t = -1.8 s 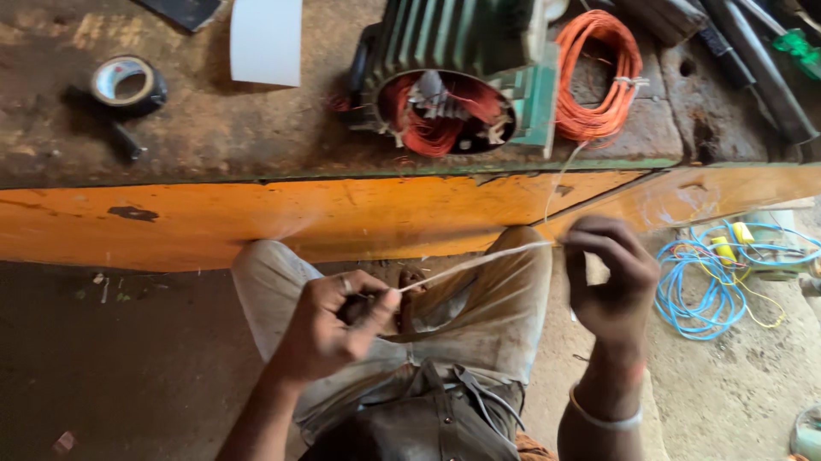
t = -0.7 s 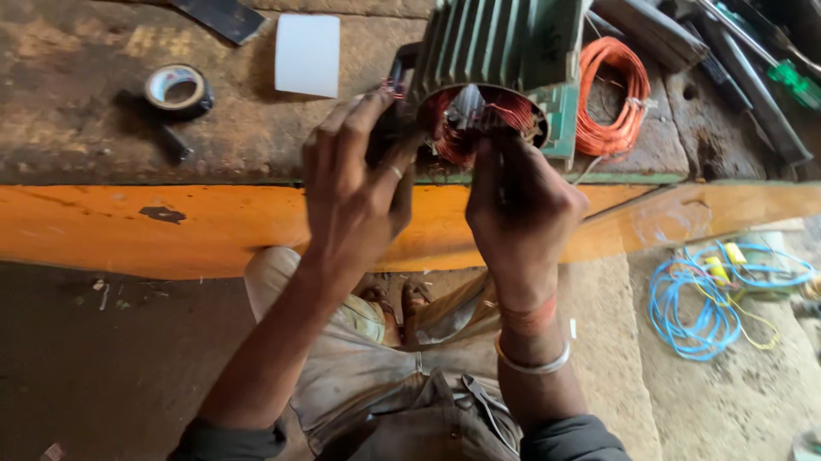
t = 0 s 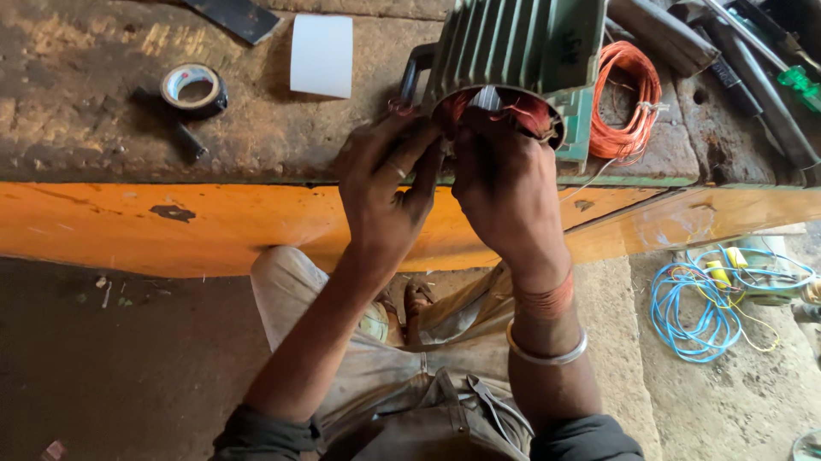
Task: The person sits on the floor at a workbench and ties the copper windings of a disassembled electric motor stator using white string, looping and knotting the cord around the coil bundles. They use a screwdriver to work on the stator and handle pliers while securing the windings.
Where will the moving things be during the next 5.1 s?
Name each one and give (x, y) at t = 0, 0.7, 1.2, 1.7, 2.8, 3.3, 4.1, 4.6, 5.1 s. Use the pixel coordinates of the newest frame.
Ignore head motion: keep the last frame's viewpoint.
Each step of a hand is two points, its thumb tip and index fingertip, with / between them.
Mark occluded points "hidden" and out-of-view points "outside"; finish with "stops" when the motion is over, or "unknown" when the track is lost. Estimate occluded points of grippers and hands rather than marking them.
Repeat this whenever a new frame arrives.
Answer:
white string: (593, 177) (486, 219) (494, 228) (490, 159) (488, 158) (504, 166) (501, 169) (577, 164) (534, 155)
left hand: (433, 150)/(433, 124) (445, 147)/(416, 90) (450, 156)/(435, 134) (449, 149)/(433, 133) (437, 141)/(444, 103) (436, 139)/(429, 130) (463, 305)/(462, 286) (493, 283)/(488, 277) (492, 278)/(489, 263)
right hand: (460, 131)/(458, 121) (456, 154)/(462, 141) (463, 173)/(452, 142) (466, 189)/(456, 148) (481, 219)/(454, 147) (480, 213)/(484, 138) (517, 225)/(516, 200) (757, 116)/(758, 116) outside

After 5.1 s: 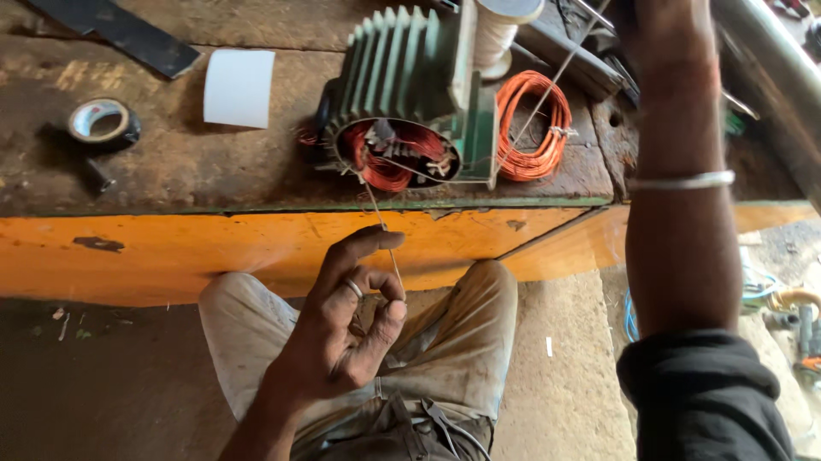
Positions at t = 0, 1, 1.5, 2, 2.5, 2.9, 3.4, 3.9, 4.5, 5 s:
white string: (443, 179) (454, 182) (398, 210) (373, 206) (385, 183) (390, 193) (384, 249) (387, 205) (343, 157) (348, 160)
left hand: (397, 303)/(396, 288) (335, 320)/(332, 309) (252, 338)/(258, 326) (280, 393)/(281, 371) (273, 400)/(271, 382) (298, 359)/(296, 343) (325, 291)/(345, 271) (310, 199)/(322, 188) (349, 177)/(346, 154) (357, 179)/(351, 162)
right hand: outside (712, 237)/(745, 207) (426, 243)/(448, 222) (417, 247)/(423, 214) (400, 201)/(411, 192) (417, 235)/(417, 227) (350, 346)/(348, 324) (431, 212)/(419, 199) (373, 156)/(375, 156) (376, 158)/(377, 154)

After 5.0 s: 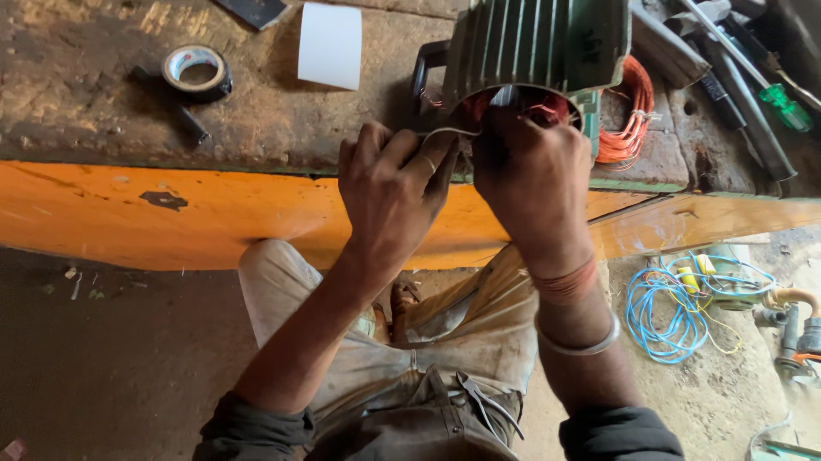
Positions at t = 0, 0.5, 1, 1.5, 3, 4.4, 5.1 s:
white string: (449, 129) (453, 128) (471, 117) (469, 125) (482, 237) (423, 167) (429, 178)
left hand: (451, 150)/(451, 132) (446, 155)/(447, 145) (459, 148)/(455, 154) (448, 151)/(451, 141) (455, 195)/(452, 197) (372, 202)/(371, 212) (365, 214)/(348, 248)
right hand: (481, 130)/(482, 126) (477, 153)/(466, 152) (481, 176)/(471, 164) (488, 181)/(475, 161) (504, 370)/(478, 352) (471, 152)/(479, 149) (497, 132)/(506, 138)

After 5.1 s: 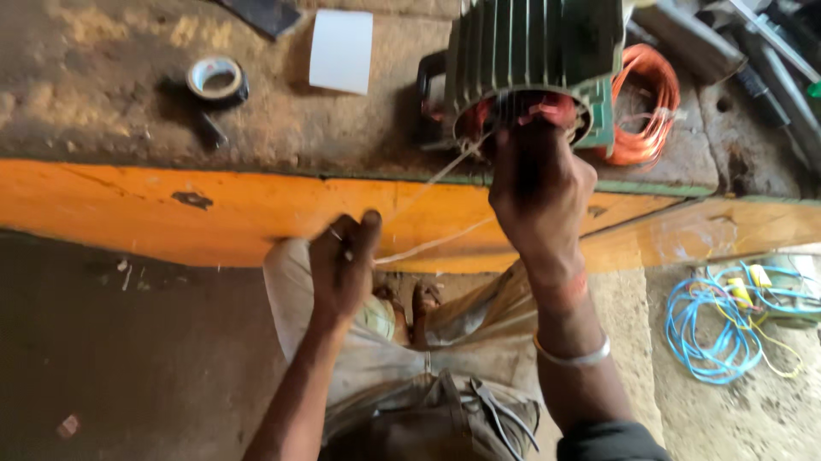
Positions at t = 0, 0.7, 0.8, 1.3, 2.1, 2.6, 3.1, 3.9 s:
green motor stator with copper windings: (529, 74) (541, 70) (538, 70) (535, 70) (531, 64) (535, 70) (564, 71) (568, 72)
white string: (436, 179) (461, 151) (454, 150) (456, 144) (449, 156) (474, 163) (508, 195) (531, 197)
left hand: (375, 215)/(358, 249) (451, 170)/(426, 169) (455, 167)/(440, 153) (470, 152)/(451, 172) (451, 168)/(422, 185) (456, 258)/(435, 247) (457, 250)/(485, 233) (484, 196)/(538, 177)
right hand: (504, 133)/(513, 138) (510, 186)/(511, 189) (502, 190)/(511, 187) (494, 190)/(505, 182) (526, 173)/(516, 172) (567, 209)/(544, 204) (526, 236)/(511, 242) (559, 223)/(555, 213)

